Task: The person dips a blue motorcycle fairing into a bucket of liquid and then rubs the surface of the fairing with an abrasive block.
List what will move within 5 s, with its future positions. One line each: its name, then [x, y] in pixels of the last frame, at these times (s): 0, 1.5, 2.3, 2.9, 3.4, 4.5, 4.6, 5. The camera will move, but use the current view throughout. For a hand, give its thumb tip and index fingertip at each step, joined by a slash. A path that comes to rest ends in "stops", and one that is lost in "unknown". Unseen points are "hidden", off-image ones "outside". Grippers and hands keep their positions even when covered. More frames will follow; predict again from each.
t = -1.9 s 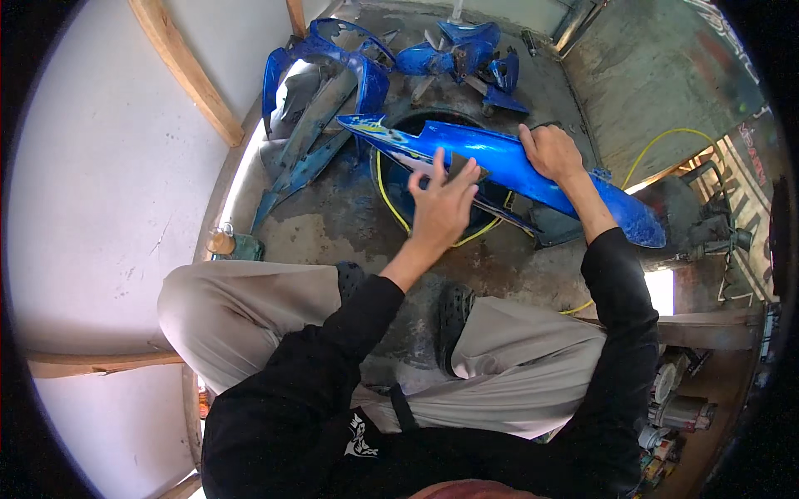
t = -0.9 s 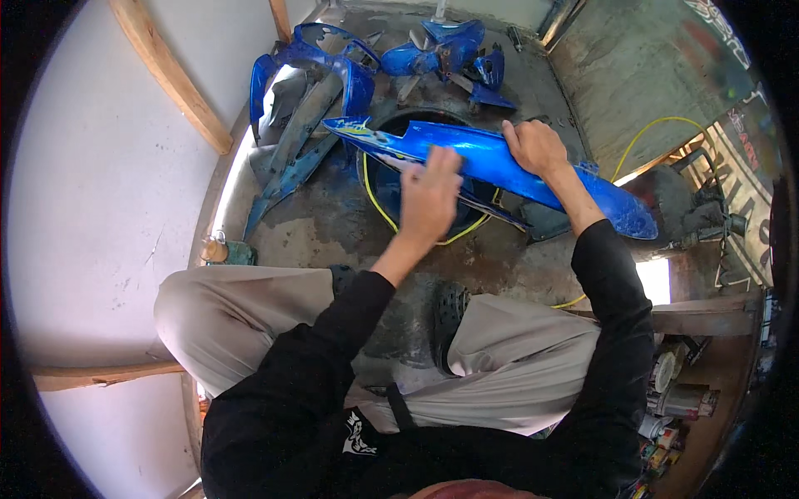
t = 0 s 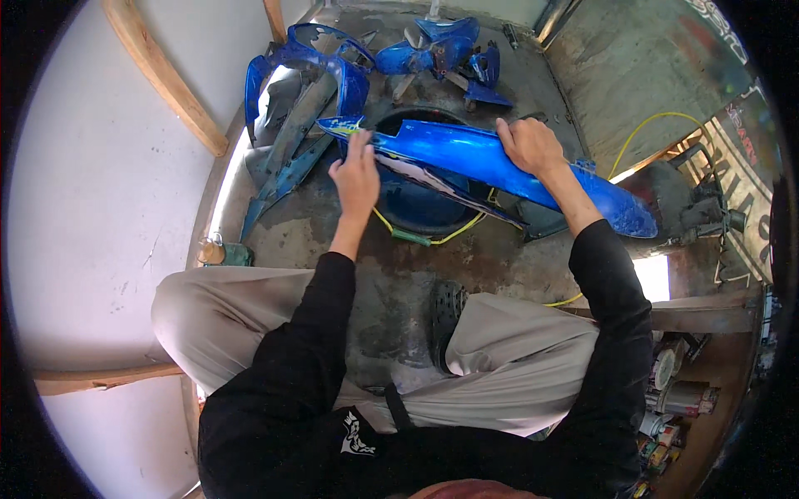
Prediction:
small dark abrasive block: [365, 140] [449, 157] [465, 167] [468, 169] [449, 156] [398, 144] [453, 163] [377, 140]
left hand: [369, 145]/[368, 131] [459, 178]/[461, 155] [466, 190]/[474, 169] [469, 191]/[477, 169] [458, 176]/[459, 152] [408, 155]/[405, 135] [463, 185]/[463, 162] [389, 149]/[386, 132]

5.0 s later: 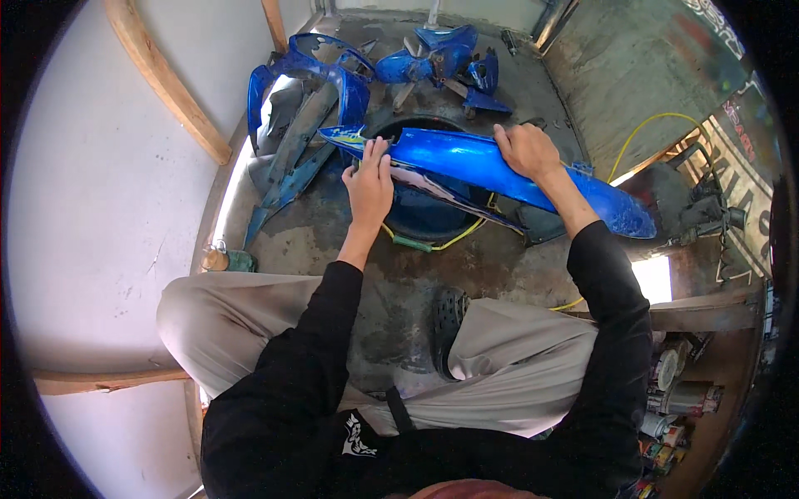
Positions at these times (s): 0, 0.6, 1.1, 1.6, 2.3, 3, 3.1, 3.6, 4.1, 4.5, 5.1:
small dark abrasive block: [380, 147] [390, 147] [429, 154] [447, 164] [376, 148] [464, 175] [449, 165] [463, 176] [469, 176] [414, 155] [422, 156]
left hand: [392, 157]/[389, 140] [401, 159]/[400, 141] [433, 169]/[435, 148] [446, 180]/[449, 158] [391, 157]/[388, 139] [471, 198]/[473, 174] [447, 185]/[451, 163] [458, 195]/[467, 172] [467, 201]/[474, 173] [425, 173]/[422, 147] [432, 174]/[431, 149]
right hand: [496, 124]/[512, 142] [497, 125]/[514, 144] [500, 125]/[518, 143] [499, 124]/[516, 143] [489, 122]/[506, 138] [485, 138]/[508, 146] stops

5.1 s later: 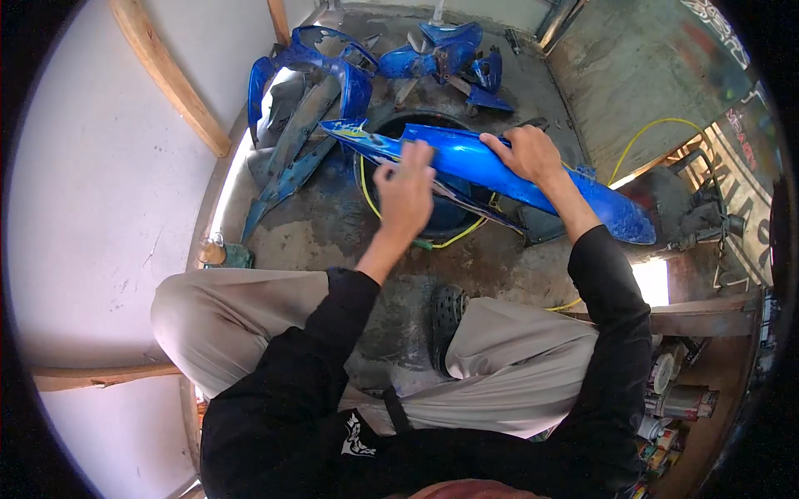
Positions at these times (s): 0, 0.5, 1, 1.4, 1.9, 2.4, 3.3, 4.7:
small dark abrasive block: [418, 151] [410, 150] [356, 143] [426, 155] [460, 177] [438, 162] [380, 139] [442, 159]
left hand: [428, 170]/[427, 144] [420, 165]/[420, 145] [361, 151]/[360, 138] [429, 171]/[434, 152] [458, 196]/[467, 179] [441, 178]/[445, 156] [383, 146]/[383, 129] [448, 180]/[450, 156]

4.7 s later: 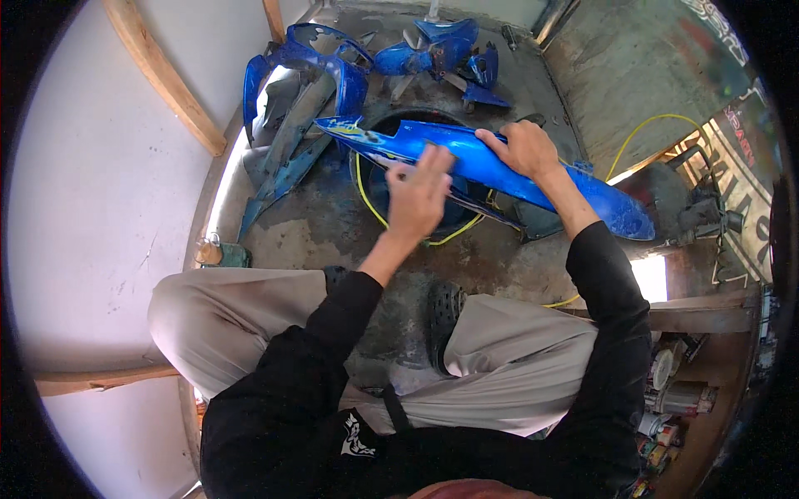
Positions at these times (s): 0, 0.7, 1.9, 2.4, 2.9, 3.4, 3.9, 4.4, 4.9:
small dark abrasive block: [439, 156] [461, 166] [402, 143] [440, 156] [453, 162] [451, 163] [420, 151] [379, 140] [368, 138]
left hand: [445, 177]/[448, 153] [461, 192]/[468, 166] [411, 161]/[409, 137] [441, 177]/[446, 151] [456, 187]/[462, 161] [454, 185]/[460, 159] [430, 170]/[429, 144] [386, 152]/[383, 131] [378, 149]/[374, 128]

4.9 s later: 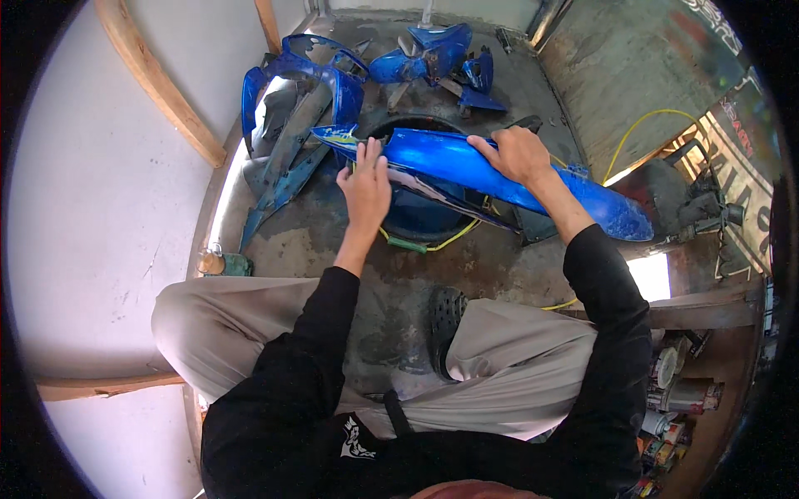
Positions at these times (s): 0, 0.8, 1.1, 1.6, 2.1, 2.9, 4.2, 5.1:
small dark abrasive block: [373, 147] [465, 175] [371, 149] [364, 147] [354, 146] [463, 174] [403, 143] [423, 159]
left hand: [382, 157]/[379, 137] [463, 200]/[469, 173] [381, 159]/[375, 139] [373, 159]/[369, 139] [364, 155]/[360, 136] [464, 200]/[470, 171] [408, 150]/[410, 135] [422, 175]/[426, 154]

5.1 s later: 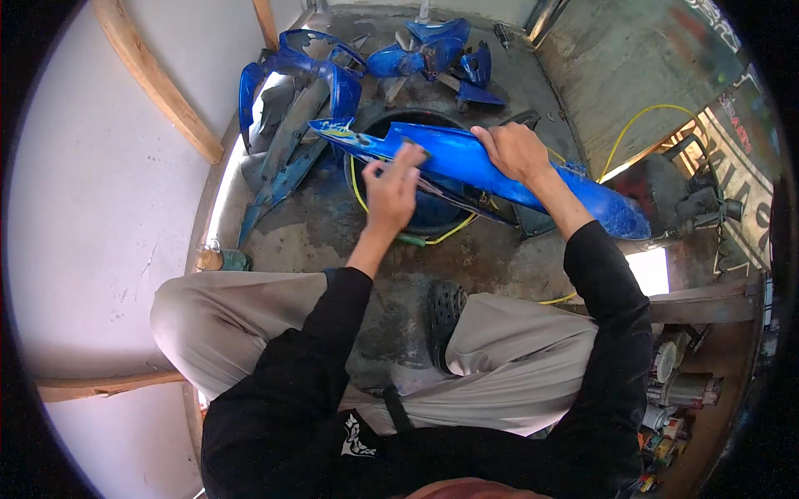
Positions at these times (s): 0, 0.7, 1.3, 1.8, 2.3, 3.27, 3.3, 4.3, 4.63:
small dark abrasive block: [415, 152] [371, 142] [367, 141] [406, 144] [440, 159] [425, 157] [443, 161] [367, 144] [414, 147]
left hand: [414, 168]/[418, 146] [376, 152]/[375, 133] [379, 152]/[378, 136] [409, 156]/[411, 137] [438, 178]/[446, 159] [422, 173]/[423, 151] [444, 183]/[448, 159] [383, 160]/[374, 138] [416, 170]/[416, 145]

